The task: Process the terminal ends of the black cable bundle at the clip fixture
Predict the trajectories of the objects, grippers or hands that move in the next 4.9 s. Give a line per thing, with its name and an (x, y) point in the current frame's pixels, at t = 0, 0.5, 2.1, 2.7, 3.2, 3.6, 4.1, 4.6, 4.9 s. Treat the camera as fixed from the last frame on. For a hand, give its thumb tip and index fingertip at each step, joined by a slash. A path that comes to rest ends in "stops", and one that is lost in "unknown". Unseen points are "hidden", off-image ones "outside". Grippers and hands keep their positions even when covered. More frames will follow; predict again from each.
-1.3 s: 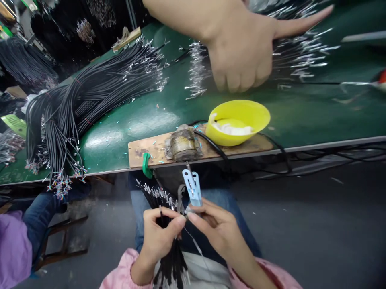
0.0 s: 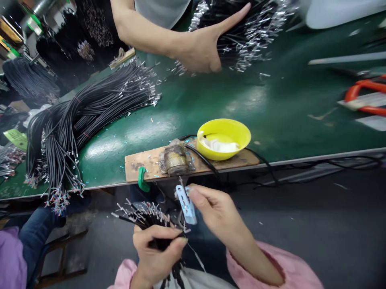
bundle of short black cables: (160, 241) (162, 236) (174, 267) outside (172, 272) (168, 258) (171, 253) stops
left hand: (183, 236)/(184, 238) (183, 229)/(186, 233) (179, 250)/(178, 250) (189, 260)/(190, 265) unknown
right hand: (182, 187)/(195, 209) (183, 185)/(176, 205) (180, 283)/(186, 281) (186, 253)/(187, 247) (188, 229)/(182, 225) (179, 229)/(186, 241) (186, 223)/(185, 234) (179, 222)/(181, 228) (186, 225)/(183, 238)

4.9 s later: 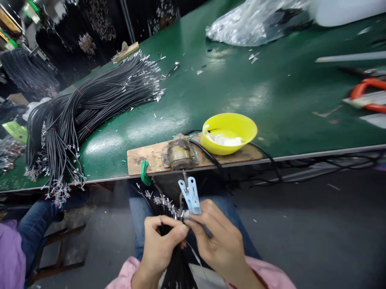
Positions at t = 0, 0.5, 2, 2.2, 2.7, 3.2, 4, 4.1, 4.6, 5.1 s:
bundle of short black cables: (170, 243) (167, 246) (167, 244) (168, 239) (160, 228) (164, 225) (164, 232) (166, 234) (169, 242) (171, 247)
left hand: (187, 227)/(187, 232) (189, 234)/(188, 246) (188, 229)/(186, 233) (192, 235)/(187, 234) (188, 226)/(187, 227) (192, 223)/(193, 225) (191, 232)/(191, 235) (189, 233)/(188, 237) (187, 238)/(183, 244) (189, 238)/(189, 241)
right hand: (188, 216)/(185, 228) (193, 222)/(192, 212) (188, 221)/(190, 230) (193, 224)/(186, 226) (193, 177)/(181, 196) (191, 176)/(178, 189) (194, 201)/(193, 217) (192, 208)/(195, 225) (185, 227)/(186, 232) (197, 210)/(200, 234)

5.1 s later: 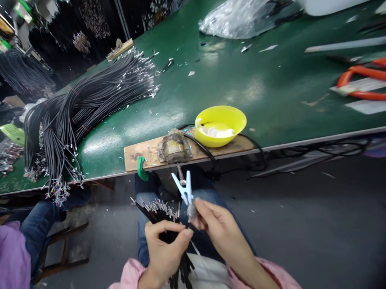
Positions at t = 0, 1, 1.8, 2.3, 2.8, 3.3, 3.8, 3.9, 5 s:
bundle of short black cables: (169, 238) (164, 230) (163, 218) (163, 232) (167, 257) (162, 267) (151, 273) (139, 272) (136, 243)
left hand: (186, 229)/(186, 232) (190, 227)/(187, 227) (184, 213)/(186, 216) (181, 228)/(180, 228) unknown
right hand: (192, 201)/(196, 224) (188, 211)/(189, 219) (187, 169)/(172, 181) (179, 219)/(176, 226) outside/(166, 277) outside outside/(158, 280) (165, 267)/(153, 252) (154, 232)/(146, 236)

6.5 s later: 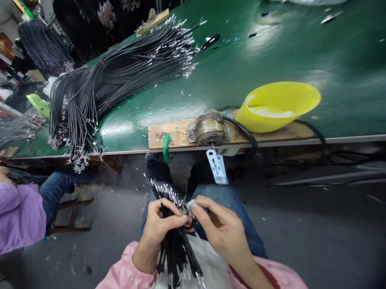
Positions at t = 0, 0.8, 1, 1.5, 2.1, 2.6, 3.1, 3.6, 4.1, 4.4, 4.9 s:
bundle of short black cables: (174, 236) (179, 220) (177, 225) (180, 223) (190, 209) (187, 202) (190, 198) (189, 201) (182, 216) (171, 230) (157, 231)
light blue clip: (217, 166) (217, 166) (217, 166) (217, 166) (217, 166) (223, 161) (226, 162) (218, 166) stops
left hand: (191, 218)/(179, 217) (196, 210)/(193, 214) (194, 213)/(190, 217) (191, 203)/(191, 203) (217, 198)/(204, 210) (207, 195)/(211, 196) (210, 192)/(216, 189) (207, 199)/(214, 196) (189, 196)/(193, 195) (181, 211)/(183, 208) (147, 202)/(143, 201)
right hand: (192, 203)/(192, 217) (187, 204)/(190, 210) (195, 205)/(195, 215) (200, 200)/(194, 209) (212, 187)/(206, 200) (220, 141)/(214, 165) (223, 138)/(208, 159) (223, 152)/(213, 169) (200, 200)/(205, 219) (198, 212)/(194, 220) (183, 225)/(189, 242)

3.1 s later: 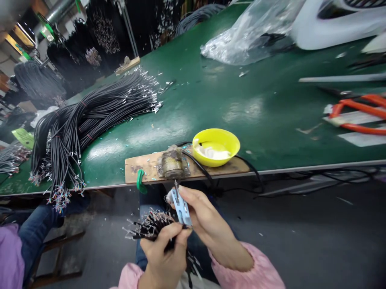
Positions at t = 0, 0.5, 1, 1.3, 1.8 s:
bundle of short black cables: (166, 239) (165, 243) (159, 263) (149, 283) (140, 282)
left hand: (183, 231)/(187, 227) (181, 239)/(187, 236) (164, 238)/(168, 236) (158, 256)/(158, 253) (130, 244)/(125, 244)
right hand: (175, 185)/(171, 200) (183, 193)/(181, 207) (176, 241)/(185, 262) (172, 258)/(173, 266) (163, 272)/outside

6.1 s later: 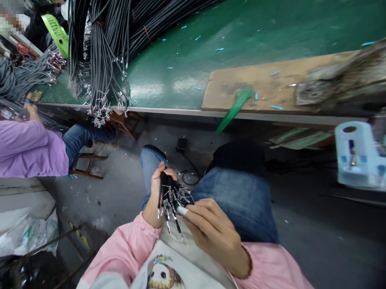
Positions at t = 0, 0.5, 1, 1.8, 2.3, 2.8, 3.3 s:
bundle of short black cables: hidden (155, 192) (154, 195) (212, 225) (241, 225) (249, 212) (234, 206)
single short black cable: hidden (227, 213) (237, 224) (253, 244) hidden hidden hidden
right hand: (186, 213)/(180, 218) (285, 221)/(279, 219) unknown

